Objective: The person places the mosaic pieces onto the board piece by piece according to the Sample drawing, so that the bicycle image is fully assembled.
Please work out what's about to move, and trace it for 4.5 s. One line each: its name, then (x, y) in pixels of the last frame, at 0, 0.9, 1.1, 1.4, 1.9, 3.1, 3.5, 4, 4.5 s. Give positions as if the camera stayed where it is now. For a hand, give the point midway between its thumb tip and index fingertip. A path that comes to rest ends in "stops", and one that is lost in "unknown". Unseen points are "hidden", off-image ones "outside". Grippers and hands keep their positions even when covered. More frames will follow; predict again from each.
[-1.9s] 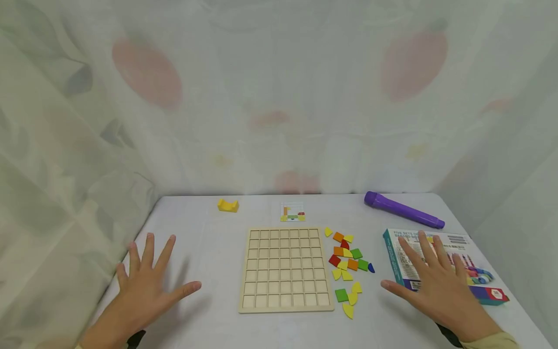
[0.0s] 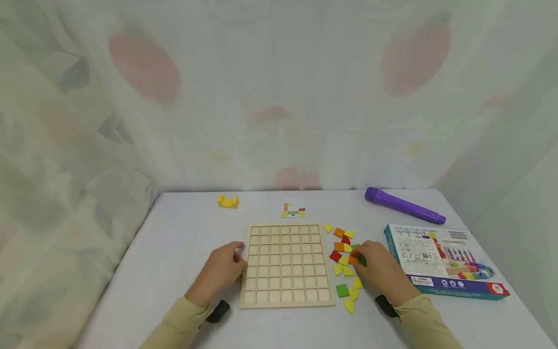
orange square tile: (353, 260) (310, 244) (288, 242) (270, 247) (264, 248) stops
right hand: (347, 264) (303, 247) (282, 245) (264, 249) (257, 249) (264, 245) (314, 233) (332, 233) (334, 234)

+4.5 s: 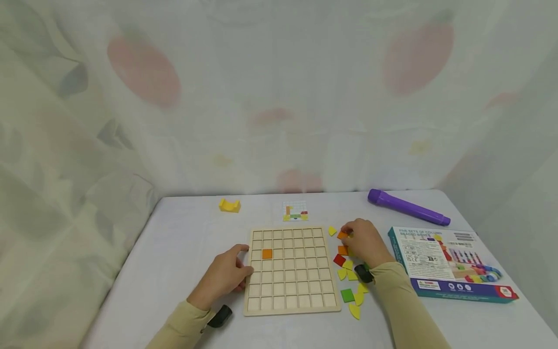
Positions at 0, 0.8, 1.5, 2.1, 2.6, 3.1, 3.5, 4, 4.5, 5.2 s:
orange square tile: (342, 236) (340, 234) (293, 254) (267, 265) stops
right hand: (337, 238) (334, 237) (288, 258) (262, 266) (262, 266) (263, 266) (280, 255) (332, 250) (336, 253) (337, 254)

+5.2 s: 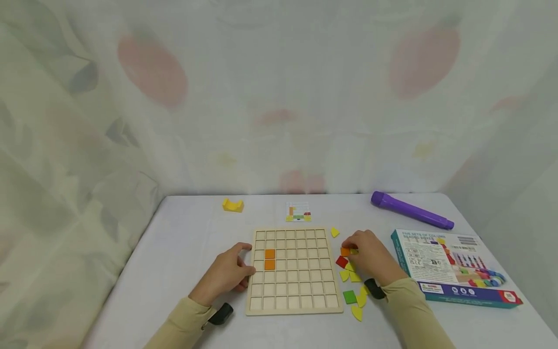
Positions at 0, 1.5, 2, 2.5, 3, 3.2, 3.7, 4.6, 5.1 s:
orange square tile: (345, 252) (289, 267) (270, 277) stops
right hand: (340, 256) (285, 270) (266, 278) (264, 278) (265, 279) (265, 279) (293, 262) (346, 257) (345, 256)

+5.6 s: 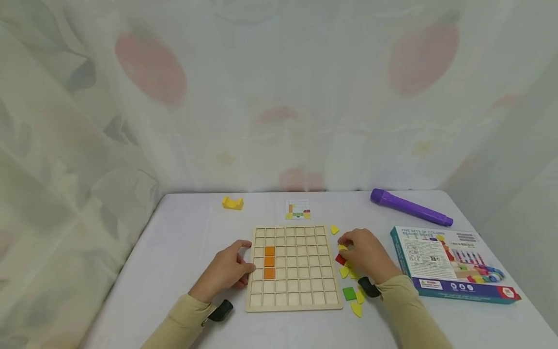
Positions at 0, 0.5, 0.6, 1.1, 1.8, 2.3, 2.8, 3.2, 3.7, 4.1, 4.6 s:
yellow quarter-circle tile: (343, 248) (298, 247) (290, 247) (280, 249) stops
right hand: (334, 252) (289, 251) (282, 251) (271, 251) (271, 253) (282, 247) (337, 258) (345, 263) stops

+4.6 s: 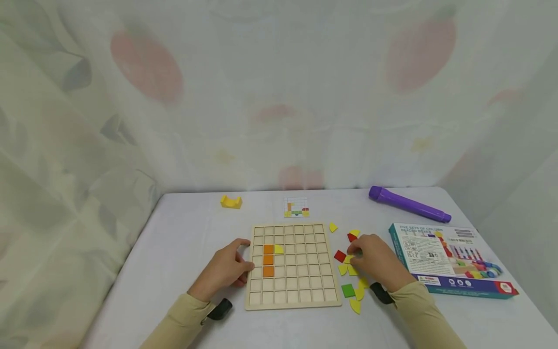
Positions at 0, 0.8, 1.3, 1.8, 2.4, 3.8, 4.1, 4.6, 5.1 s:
yellow quarter-circle tile: (348, 260) (349, 260) (316, 259) (258, 282) stops
right hand: (344, 262) (345, 264) (310, 264) (254, 285) (251, 287) (319, 273) (341, 274) stops

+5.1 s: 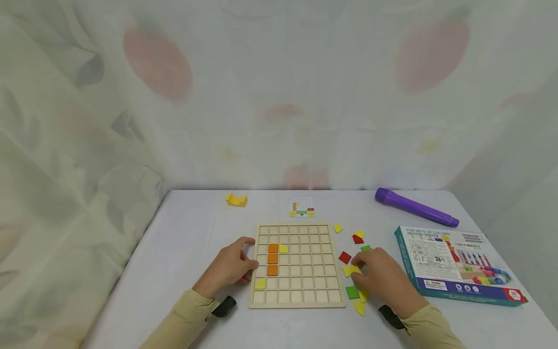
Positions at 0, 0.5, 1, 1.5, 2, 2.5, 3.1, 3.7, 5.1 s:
yellow quarter-circle tile: (356, 269) (308, 270) (272, 281) stops
yellow quarter-circle tile: (337, 228) (337, 228) (337, 228) (337, 228) (337, 228) (337, 228) (337, 228) (338, 230) (329, 240)
right hand: (346, 275) (300, 274) (264, 285) (263, 286) (263, 287) (262, 286) (291, 270) (331, 233) (324, 243)

